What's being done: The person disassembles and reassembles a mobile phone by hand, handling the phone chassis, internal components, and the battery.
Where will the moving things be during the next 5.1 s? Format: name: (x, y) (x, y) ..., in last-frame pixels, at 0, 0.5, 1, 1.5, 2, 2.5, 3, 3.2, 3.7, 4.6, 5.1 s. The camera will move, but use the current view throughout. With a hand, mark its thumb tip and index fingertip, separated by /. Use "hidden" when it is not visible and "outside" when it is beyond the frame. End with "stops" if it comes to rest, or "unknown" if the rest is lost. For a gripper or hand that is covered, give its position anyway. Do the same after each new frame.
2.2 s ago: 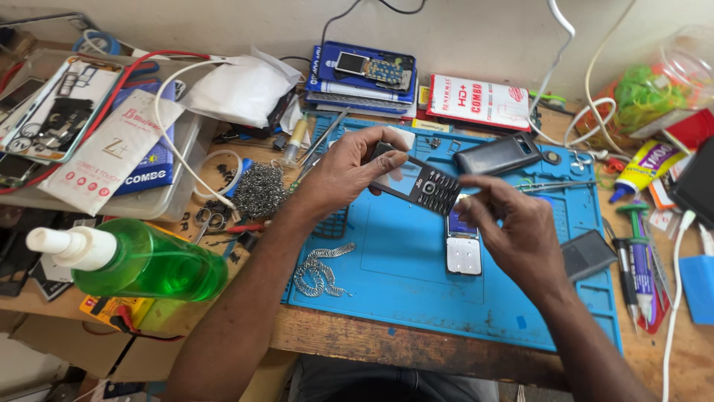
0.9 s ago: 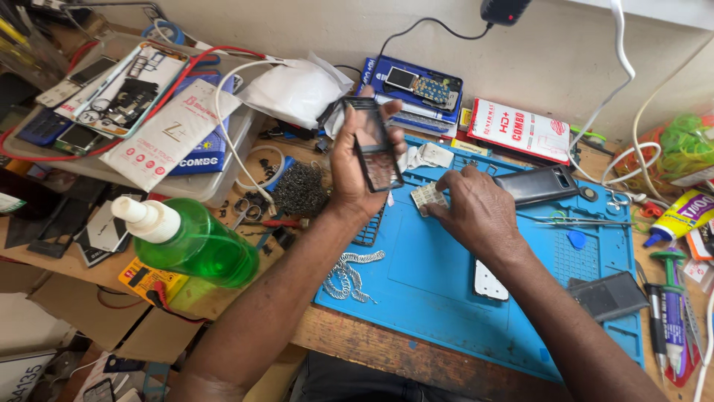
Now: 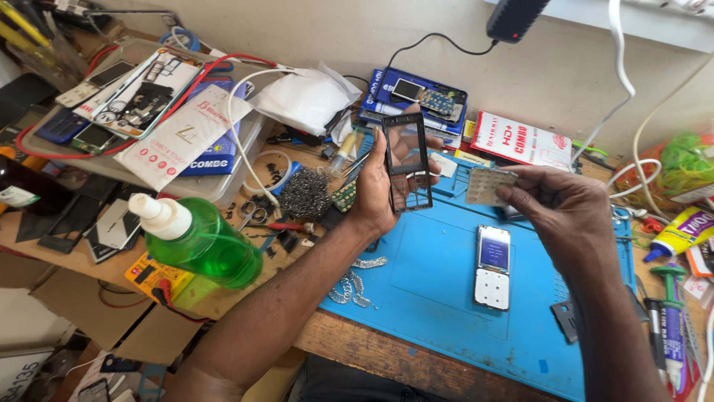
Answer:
black phone front housing: (407, 163) (431, 184) (441, 192) (445, 196) (435, 185) (431, 184) (426, 182) (431, 184) (482, 164) (492, 176) (495, 177)
rubber phone keypad: (489, 188) (478, 198) (441, 217) (443, 223) (498, 189) (442, 202) (435, 206) (439, 208) (483, 191) (486, 204) (487, 204)
left hand: (373, 129)/(416, 109) (401, 146)/(445, 136) (409, 158)/(451, 145) (415, 160)/(459, 152) (401, 155)/(442, 153) (390, 155)/(427, 141) (387, 152)/(423, 135) (401, 155)/(423, 132) (463, 189)/(472, 183) (463, 186)/(479, 193) (464, 189)/(478, 192)
right hand: (500, 196)/(502, 180) (490, 208)/(491, 185) (452, 227)/(456, 200) (452, 230)/(453, 204) (490, 208)/(498, 183) (443, 226)/(443, 203) (442, 228)/(448, 207) (429, 239)/(442, 209) (506, 195)/(491, 189) stops

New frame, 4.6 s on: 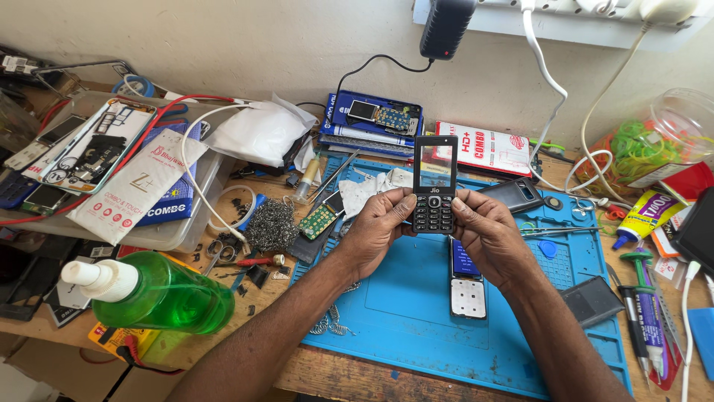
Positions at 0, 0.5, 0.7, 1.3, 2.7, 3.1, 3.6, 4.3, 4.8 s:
black phone front housing: (434, 185) (437, 187) (434, 189) (435, 187) (449, 185) (403, 208) (375, 201) stops
rubber phone keypad: (433, 213) (434, 213) (433, 214) (434, 213) (474, 182) (424, 203) (390, 202) (397, 201) (397, 201)
left hand: (413, 197)/(431, 201) (415, 200)/(430, 201) (416, 199)/(429, 200) (415, 198)/(428, 195) (340, 153)/(333, 130) (279, 133)/(277, 118) (300, 140)/(288, 121) (356, 163)/(348, 148) (337, 153)/(331, 139)
right hand: (457, 200)/(440, 198) (457, 199)/(441, 200) (457, 200)/(441, 202) (459, 198)/(444, 196) (468, 206)/(465, 195) (421, 231)/(420, 221) (407, 223)/(396, 219) (612, 319)/(587, 274) (592, 331)/(571, 278)

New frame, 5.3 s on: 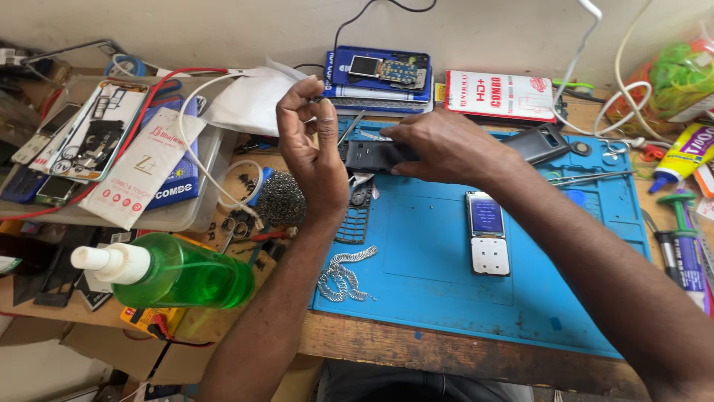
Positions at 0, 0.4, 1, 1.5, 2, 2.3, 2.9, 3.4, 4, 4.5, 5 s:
phone board with screen and white key panel: (486, 233) (486, 233) (496, 228) (517, 171) (489, 147) (486, 156) (479, 163) (477, 163) (479, 186) stops
left hand: (330, 106)/(319, 84) (392, 128)/(390, 111) (466, 191)/(462, 167) (473, 182)/(467, 170) (479, 170)/(482, 157) (476, 175)/(476, 161) (472, 181)/(468, 176) (469, 180)/(466, 176) (476, 202)/(471, 179) (477, 207)/(469, 190) (475, 206)/(465, 192)
right hand: (401, 172)/(388, 129) (522, 172)/(528, 157) (486, 254)/(536, 192) (523, 198)/(554, 148) (494, 173)/(498, 146) (485, 184)/(480, 175) (480, 188)/(477, 179) (478, 187)/(477, 164) (480, 209)/(470, 203) (484, 214)/(474, 213) (484, 213)/(473, 211)

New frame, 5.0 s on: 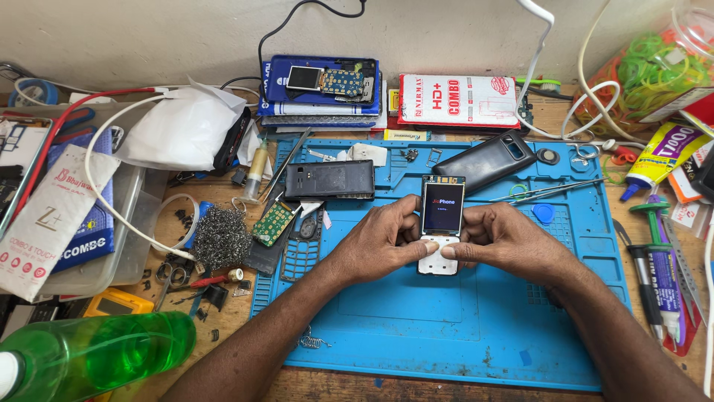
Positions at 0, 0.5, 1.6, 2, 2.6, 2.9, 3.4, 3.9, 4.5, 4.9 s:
left hand: (435, 248)/(426, 229) (440, 248)/(429, 176) (440, 248)/(436, 226) (437, 247)/(431, 228) (430, 232)/(438, 217) (430, 231)/(436, 218) (429, 232)/(434, 224) stops
right hand: (447, 253)/(437, 248) (449, 257)/(438, 245) (449, 254)/(438, 246) (450, 253)/(436, 242) (456, 237)/(437, 225) stops

